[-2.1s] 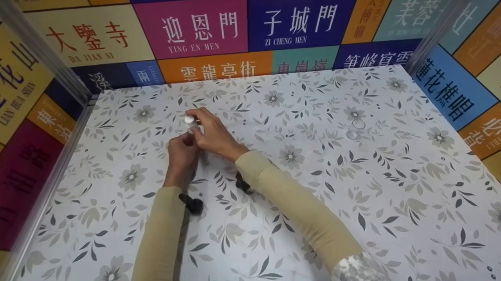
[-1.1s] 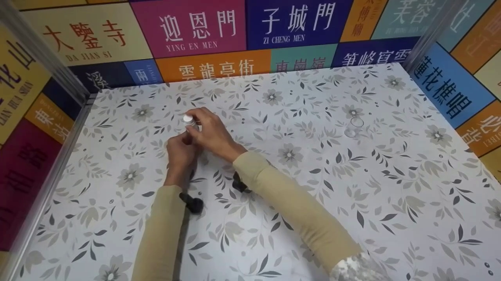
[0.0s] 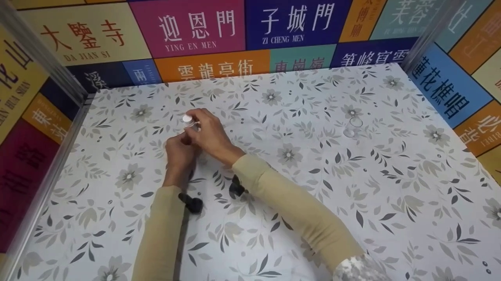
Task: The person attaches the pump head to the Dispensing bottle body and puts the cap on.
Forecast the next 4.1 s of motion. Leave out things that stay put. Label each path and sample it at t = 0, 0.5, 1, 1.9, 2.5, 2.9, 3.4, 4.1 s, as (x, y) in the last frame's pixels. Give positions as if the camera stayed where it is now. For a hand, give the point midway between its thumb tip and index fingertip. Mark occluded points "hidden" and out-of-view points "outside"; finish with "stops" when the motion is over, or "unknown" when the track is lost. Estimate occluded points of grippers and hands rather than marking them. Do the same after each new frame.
right hand: (192, 118) (206, 115) (220, 117) (260, 116) (290, 114) (309, 116) (327, 116) (351, 109)

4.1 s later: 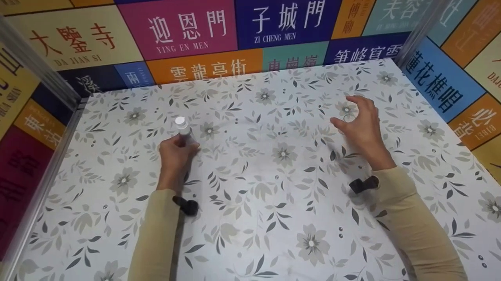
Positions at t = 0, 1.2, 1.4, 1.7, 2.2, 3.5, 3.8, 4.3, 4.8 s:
clear plastic cap: (346, 125) (346, 125) (346, 125) (346, 123) (347, 122) (345, 115) (344, 111) (344, 108) (340, 106)
right hand: (344, 106) (356, 114) (351, 117) (348, 120) (350, 118) (348, 112) (346, 109) (347, 104) (342, 102)

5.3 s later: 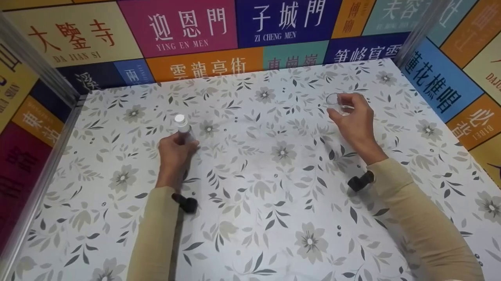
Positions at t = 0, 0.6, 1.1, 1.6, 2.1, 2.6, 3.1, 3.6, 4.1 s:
clear plastic cap: (334, 102) (322, 100) (315, 102) (307, 104) (301, 102) (292, 100) (285, 98) (277, 98) (268, 99)
right hand: (338, 100) (325, 98) (317, 98) (307, 101) (301, 99) (292, 97) (287, 95) (279, 96) (269, 96)

